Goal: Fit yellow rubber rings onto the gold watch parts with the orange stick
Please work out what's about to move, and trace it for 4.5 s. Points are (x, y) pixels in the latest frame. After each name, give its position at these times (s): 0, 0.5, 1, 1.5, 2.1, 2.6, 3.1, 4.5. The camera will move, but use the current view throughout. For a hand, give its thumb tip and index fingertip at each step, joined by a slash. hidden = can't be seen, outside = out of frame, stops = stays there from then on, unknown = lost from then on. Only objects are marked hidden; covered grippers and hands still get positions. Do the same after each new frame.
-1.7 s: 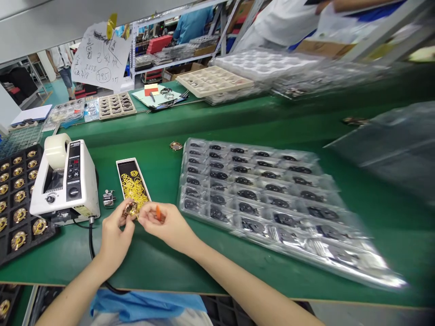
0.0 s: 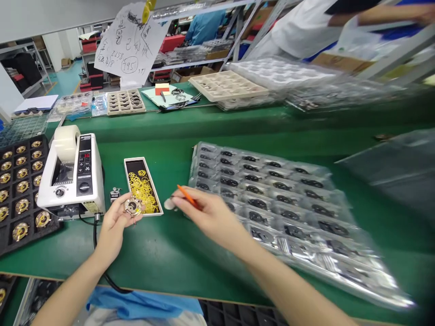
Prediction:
orange stick: (189, 197) (161, 200) (153, 203) (156, 206) (164, 236) (163, 227) (162, 226) (165, 230)
gold watch case: (133, 206) (139, 207) (139, 207) (134, 209) (139, 211) (135, 214) (134, 215) (133, 217)
round silver watch back: (169, 204) (140, 207) (139, 208) (135, 210) hidden hidden hidden hidden
left hand: (133, 209)/(133, 194) (142, 210)/(138, 194) (145, 210)/(139, 196) (140, 206)/(134, 202) (139, 212)/(132, 212) (140, 216)/(139, 208) (138, 217)/(141, 208) (146, 215)/(136, 220)
right hand: (173, 196)/(177, 209) (144, 201)/(147, 210) (146, 202)/(143, 207) (140, 206)/(140, 210) (146, 218)/(141, 217) (146, 213)/(140, 212) (145, 215)/(140, 212) (146, 217)/(150, 230)

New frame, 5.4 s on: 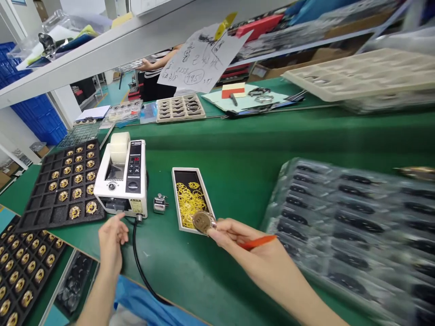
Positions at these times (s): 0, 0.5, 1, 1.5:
orange stick: (257, 243) (248, 236) (245, 228) (242, 230)
gold watch case: (203, 222) (210, 227) (218, 233) (217, 236)
left hand: (124, 214)/(129, 215) (134, 203)/(136, 212) (212, 230)/(208, 244) (207, 228)/(201, 243)
right hand: (205, 227)/(212, 242) (225, 231)/(217, 241) (240, 235)/(229, 244) (236, 235)/(230, 247)

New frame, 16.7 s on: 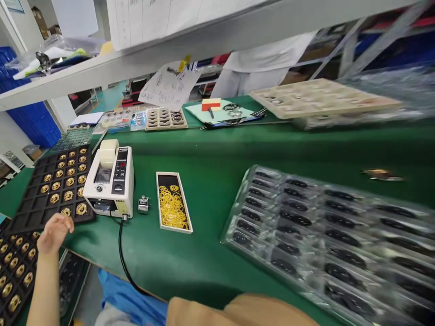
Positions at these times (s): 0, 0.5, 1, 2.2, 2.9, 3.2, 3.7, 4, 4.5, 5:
orange stick: hidden hidden hidden (211, 248) (204, 247) (255, 212) (198, 232) (182, 226) (210, 218) (299, 198)
gold watch case: (45, 188) (45, 189) (41, 193) (171, 202) (176, 209) (178, 212) (175, 213) (174, 214) (171, 210) (164, 201)
yellow ring: hidden hidden hidden (168, 208) (172, 217) (173, 220) (171, 220) (170, 220) (180, 223) hidden
left hand: (49, 230)/(65, 220) (47, 184)/(45, 184) (43, 182)/(44, 184) (169, 206)/(169, 197) (177, 217)/(178, 208) (184, 224)/(179, 218) (181, 224)/(178, 217) (174, 232)/(176, 213) (170, 225)/(171, 209) (162, 205)/(157, 196)

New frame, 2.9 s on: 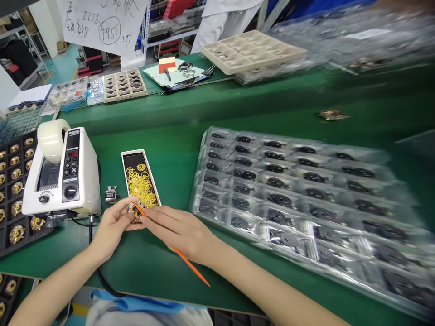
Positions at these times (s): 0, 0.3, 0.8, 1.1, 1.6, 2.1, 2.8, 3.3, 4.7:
orange stick: (172, 245) (219, 195) (164, 228) (148, 217) (173, 204) (247, 159) (213, 167) (165, 203) (149, 208)
gold watch case: (136, 212) (138, 218) (135, 217) (136, 214) (132, 209) (122, 202) (126, 210) (136, 215) (137, 214)
yellow ring: (136, 212) (137, 217) (135, 216) (136, 213) (145, 218) hidden hidden hidden hidden
left hand: (141, 213)/(141, 198) (149, 221)/(144, 210) (146, 219)/(142, 209) (141, 226)/(141, 203) (136, 219)/(135, 199) (122, 203)/(117, 190) (132, 214)/(129, 196) (144, 222)/(144, 201) (143, 212)/(143, 205)
right hand: (153, 227)/(137, 226) (193, 187)/(171, 194) (160, 212)/(152, 220) (149, 212)/(141, 214) (149, 213)/(158, 219) (230, 167)/(219, 169) (213, 174)/(213, 183) (143, 211)/(147, 219) (143, 208)/(149, 216)

